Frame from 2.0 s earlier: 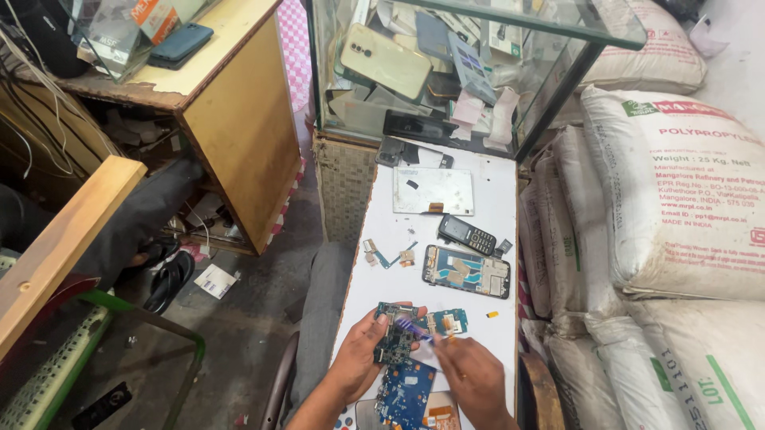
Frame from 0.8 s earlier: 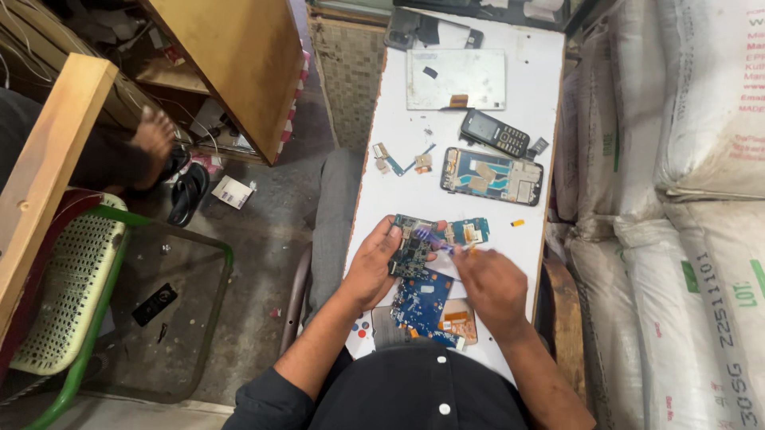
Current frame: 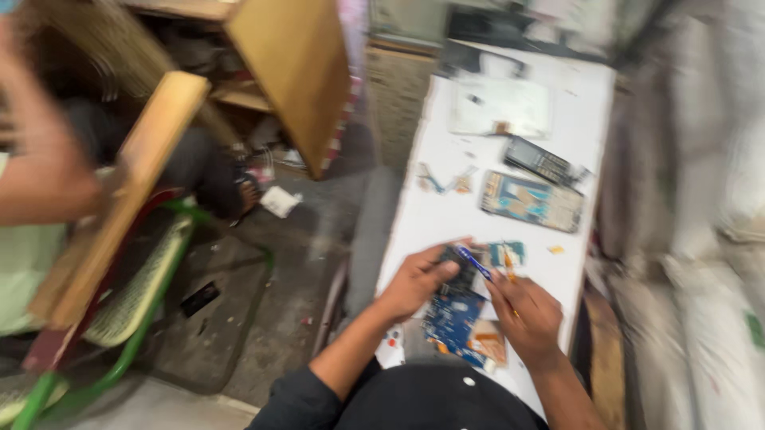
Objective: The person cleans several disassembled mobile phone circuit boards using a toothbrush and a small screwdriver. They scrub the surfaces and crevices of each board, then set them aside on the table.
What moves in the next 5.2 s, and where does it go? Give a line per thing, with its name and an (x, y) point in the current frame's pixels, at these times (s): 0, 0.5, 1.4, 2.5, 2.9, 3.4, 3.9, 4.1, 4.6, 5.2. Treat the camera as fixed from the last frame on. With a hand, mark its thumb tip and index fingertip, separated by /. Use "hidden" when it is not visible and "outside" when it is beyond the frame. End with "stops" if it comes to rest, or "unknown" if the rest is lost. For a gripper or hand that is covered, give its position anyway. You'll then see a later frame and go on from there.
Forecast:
dark green circuit board: (455, 270) (467, 279) (456, 288) (462, 288) (457, 284) (455, 289) (451, 287) (452, 283) (450, 282) (458, 284)
blue and pink toothbrush: (486, 274) (500, 272) (499, 273) (512, 269) (499, 273) (501, 270) (504, 262) (497, 274) (495, 273) (506, 266)
small orange screwdriver: (512, 281) (529, 274) (522, 276) (542, 272) (526, 276) (526, 268) (530, 262) (522, 274) (519, 269) (532, 266)
left hand: (455, 266)/(469, 242) (463, 275)/(473, 255) (453, 278)/(458, 258) (457, 279)/(474, 252) (448, 274)/(467, 251) (448, 277)/(466, 255) (449, 272)/(466, 253) (440, 277)/(454, 250) (446, 272)/(465, 246) (454, 281)/(467, 248)
right hand: (488, 283)/(495, 274) (500, 286)/(503, 280) (504, 285)/(500, 284) (511, 284)/(513, 285) (513, 285)/(510, 281) (507, 280)/(501, 271) (502, 274)/(502, 266) (498, 285)/(501, 271) (513, 285)/(511, 281) (513, 279)/(511, 269)

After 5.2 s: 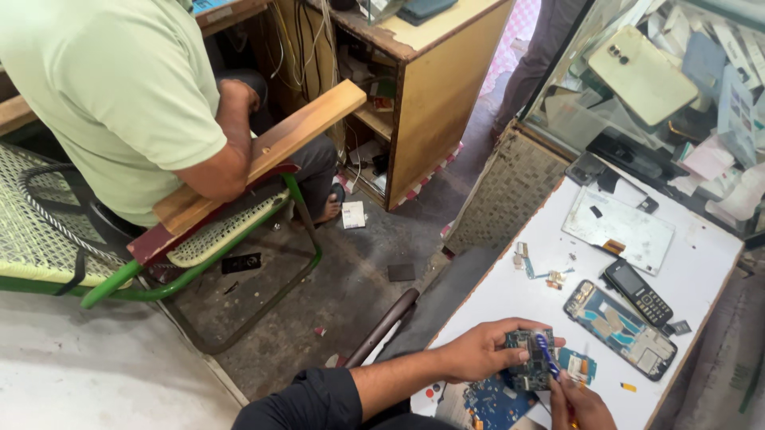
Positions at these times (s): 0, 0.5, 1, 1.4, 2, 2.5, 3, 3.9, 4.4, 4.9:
dark green circuit board: (528, 360) (532, 352) (536, 355) (538, 350) (535, 348) (533, 348) (536, 343) (536, 352) (537, 353) (544, 350)
blue and pink toothbrush: (553, 369) (550, 372) (551, 376) (543, 368) (537, 369) (543, 369) (549, 368) (546, 371) (547, 372) (555, 378)
small orange screwdriver: (582, 382) (576, 390) (580, 381) (570, 382) (559, 382) (568, 377) (574, 379) (573, 380) (575, 383) (584, 389)

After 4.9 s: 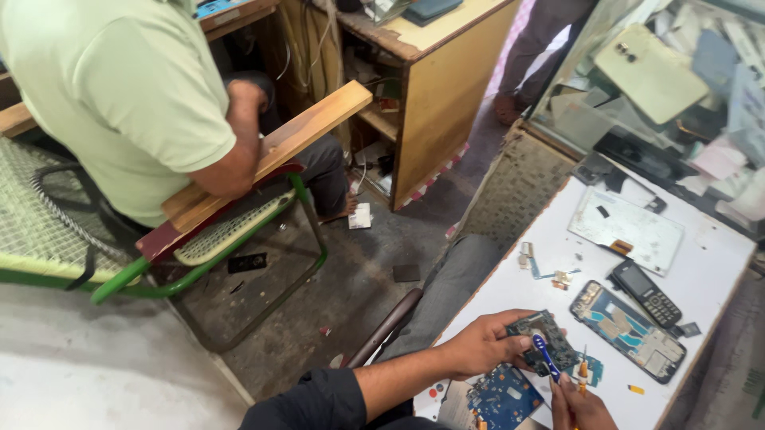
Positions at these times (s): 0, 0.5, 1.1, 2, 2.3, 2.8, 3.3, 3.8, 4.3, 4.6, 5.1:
dark green circuit board: (541, 343) (533, 328) (540, 338) (541, 334) (537, 336) (538, 339) (531, 338) (533, 336) (536, 339) (538, 340) (536, 325)
blue and pink toothbrush: (553, 371) (547, 362) (561, 369) (560, 366) (558, 367) (562, 367) (548, 364) (547, 361) (548, 364) (544, 362) (554, 348)
small orange screwdriver: (582, 382) (573, 370) (591, 373) (589, 378) (588, 379) (592, 378) (574, 375) (573, 372) (574, 371) (571, 375) (579, 359)
left hand: (527, 337)/(544, 318) (518, 320)/(531, 306) (524, 325)/(539, 314) (523, 327)/(548, 316) (524, 331)/(546, 321) (526, 345)/(543, 317) (525, 342)/(527, 319) (519, 327)/(523, 316) (514, 312)/(535, 316) (520, 317)/(548, 320) (515, 311)/(540, 309)
right hand: (562, 376)/(556, 383) (549, 376)/(558, 368) (530, 355)/(531, 347) (551, 365)/(554, 357) (547, 363)/(551, 355) (557, 347)/(555, 339) (550, 371)/(551, 362) (555, 370)/(552, 371) (554, 375)/(551, 368) (555, 380)/(561, 373) (556, 364)/(566, 359)

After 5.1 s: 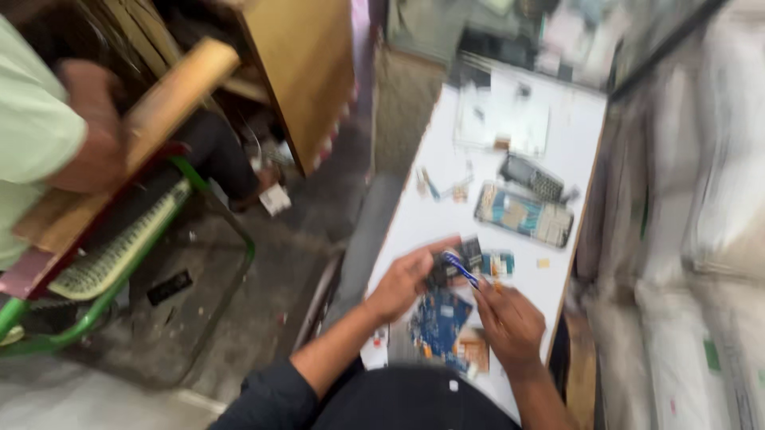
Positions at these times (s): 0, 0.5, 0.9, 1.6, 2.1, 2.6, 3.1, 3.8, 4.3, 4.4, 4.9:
blue and pink toothbrush: (473, 281) (488, 274) (461, 279) (481, 268) (465, 271) (468, 277) (487, 267) (473, 277) stops
small orange screwdriver: (497, 283) (509, 277) (482, 279) (502, 273) (487, 274) (490, 279) (511, 270) (495, 282) (496, 282) (492, 280) (493, 287)
left hand: (428, 258)/(454, 247) (427, 248)/(456, 240) (427, 245)/(456, 235) (428, 241)/(456, 234) (423, 238)/(453, 228) (430, 242)/(453, 233) (430, 247)/(453, 238) (435, 252)/(458, 243) (430, 254)/(452, 244) (431, 254)/(453, 244) (437, 260)/(457, 247)
right hand: (479, 295)/(485, 287) (482, 278)/(487, 279) (473, 279)/(479, 283) (477, 278)/(484, 279) (476, 276)/(481, 280) (474, 281)/(482, 283) (481, 279)/(489, 280) (487, 287)/(493, 290) (481, 290)/(484, 287) stops

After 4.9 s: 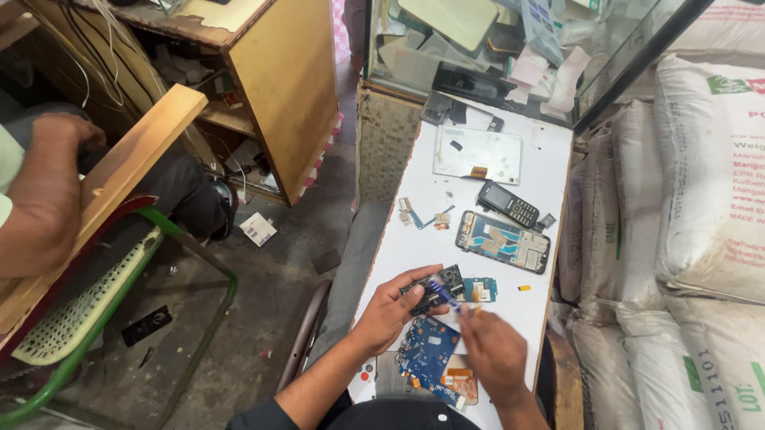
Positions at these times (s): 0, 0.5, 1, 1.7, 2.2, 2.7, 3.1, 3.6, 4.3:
blue and pink toothbrush: (455, 306) (452, 314) (463, 305) (452, 311) (470, 302) (463, 306) (457, 306) (471, 304) (458, 294)
small orange screwdriver: (477, 309) (474, 313) (484, 307) (473, 309) (494, 304) (484, 306) (479, 308) (491, 308) (478, 298)
right hand: (463, 318)/(468, 309) (455, 325)/(459, 314) (463, 319)/(463, 316) (464, 321)/(467, 318) (467, 317)/(472, 315) (461, 318)/(466, 313) (464, 321)/(469, 311) (464, 319)/(470, 315) (464, 301)/(469, 303)

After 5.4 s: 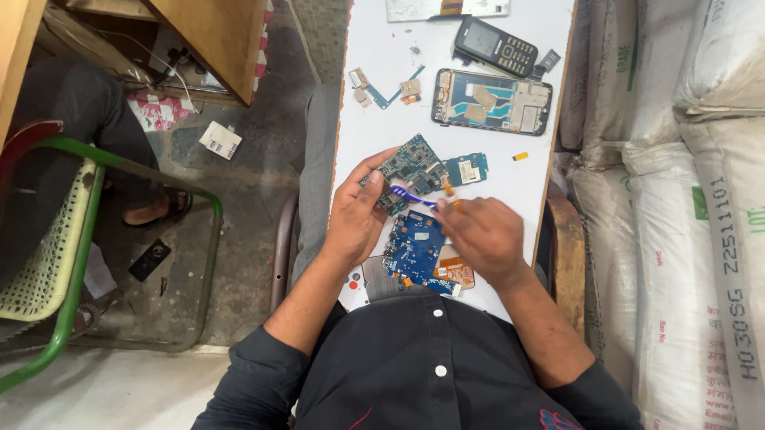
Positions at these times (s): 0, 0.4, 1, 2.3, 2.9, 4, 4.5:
dark green circuit board: (403, 174) (409, 176) (419, 153) (415, 162) stops
blue and pink toothbrush: (429, 204) (512, 170) (512, 193) (496, 174) (492, 181) stops
small orange screwdriver: (452, 197) (544, 177) (537, 197) (520, 177) (532, 184) (513, 205) (509, 205)
left hand: (376, 172)/(398, 153) (395, 177)/(400, 159) (409, 145)/(411, 134) (408, 280)/(408, 215) (414, 267)/(411, 215) (351, 113)/(344, 92) (361, 115)/(354, 103)
right hand: (449, 200)/(456, 201) (507, 185)/(520, 176) (511, 206)/(522, 195) (504, 195)/(503, 176) (501, 196)/(509, 178) (494, 213)/(496, 206) (489, 216)/(493, 208)

